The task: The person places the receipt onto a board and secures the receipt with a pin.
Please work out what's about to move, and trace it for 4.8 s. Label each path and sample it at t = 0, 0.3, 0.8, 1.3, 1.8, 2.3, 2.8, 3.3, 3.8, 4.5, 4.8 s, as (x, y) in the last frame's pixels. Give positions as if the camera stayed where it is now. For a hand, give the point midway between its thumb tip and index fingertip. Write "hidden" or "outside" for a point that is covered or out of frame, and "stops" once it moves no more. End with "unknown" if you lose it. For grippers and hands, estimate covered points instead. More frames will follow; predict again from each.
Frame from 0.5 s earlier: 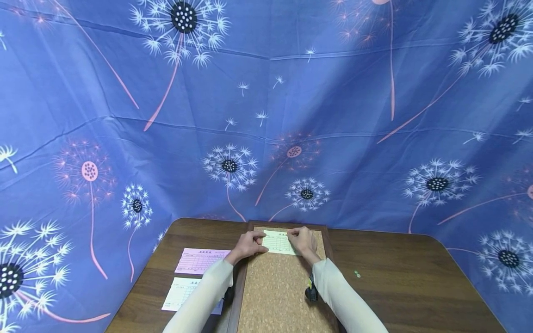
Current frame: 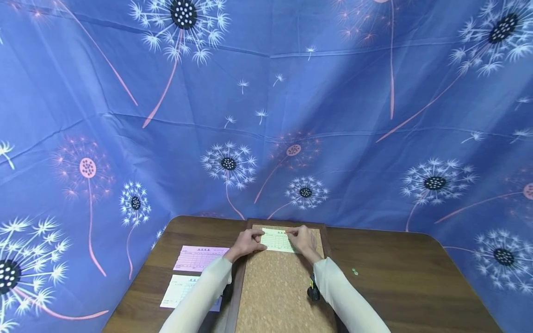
left hand: (270, 243) (270, 243) (270, 245) (271, 253) (267, 258) (242, 260) (213, 258) (192, 262) (180, 260) (187, 254) (187, 255)
right hand: (292, 235) (293, 238) (295, 243) (298, 249) (309, 257) (323, 272) (331, 284) (341, 295) (343, 306) stops

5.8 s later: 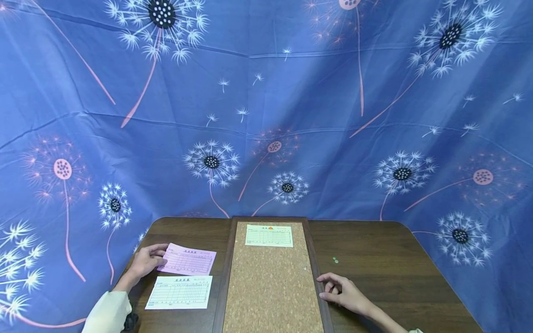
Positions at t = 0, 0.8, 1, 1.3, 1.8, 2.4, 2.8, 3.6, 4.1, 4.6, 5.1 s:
pink receipt: (187, 261) (189, 250) (190, 248) (197, 248) (206, 246) (218, 246) (234, 246) (247, 252) (256, 258) (266, 262) (270, 263)
left hand: (167, 256) (167, 253) (169, 252) (175, 250) (184, 246) (194, 244) (209, 243) (223, 245) (234, 252) (245, 257) (253, 263)
right hand: (325, 292) (325, 291) (325, 291) (325, 291) (303, 274) (277, 269) (271, 260) (273, 261) (286, 263) (297, 264) (300, 265)

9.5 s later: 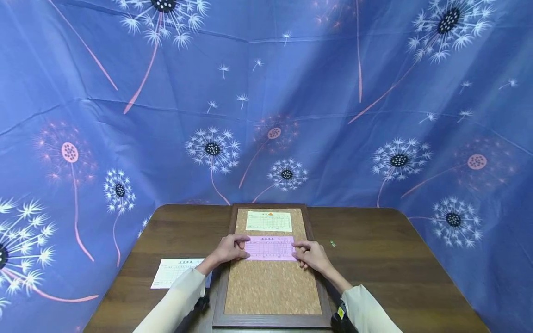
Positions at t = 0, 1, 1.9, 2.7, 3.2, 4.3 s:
right hand: (298, 252) (305, 252) (341, 245) (341, 246) (341, 249) (342, 254)

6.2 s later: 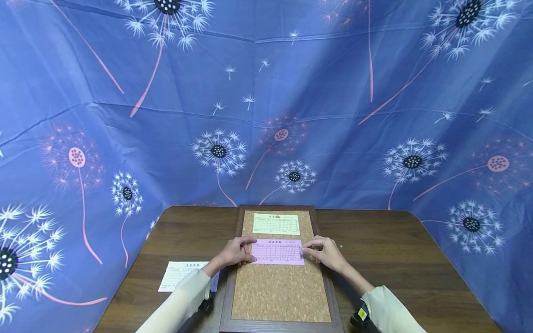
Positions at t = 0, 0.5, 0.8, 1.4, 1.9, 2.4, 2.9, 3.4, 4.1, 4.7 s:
blue-green pin: (302, 250) (284, 256) (284, 255) (284, 254) (282, 255) (282, 255) (283, 250) (282, 243) (277, 240) (277, 241)
right hand: (308, 253) (289, 260) (288, 259) (289, 258) (287, 258) (287, 259) (288, 254) (288, 246) (283, 241) (282, 242)

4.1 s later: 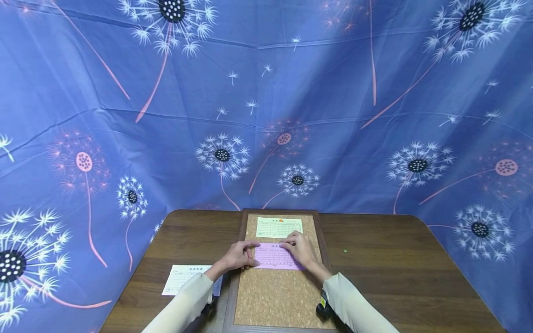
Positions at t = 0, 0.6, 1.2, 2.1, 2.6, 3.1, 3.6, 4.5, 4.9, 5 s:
left hand: (264, 257) (264, 257) (264, 258) (264, 257) (264, 258) (264, 258) (263, 262) (222, 268) (196, 266) (189, 266)
right hand: (286, 246) (286, 247) (286, 246) (287, 247) (288, 247) (289, 249) (295, 260) (328, 275) (332, 280) (332, 280)

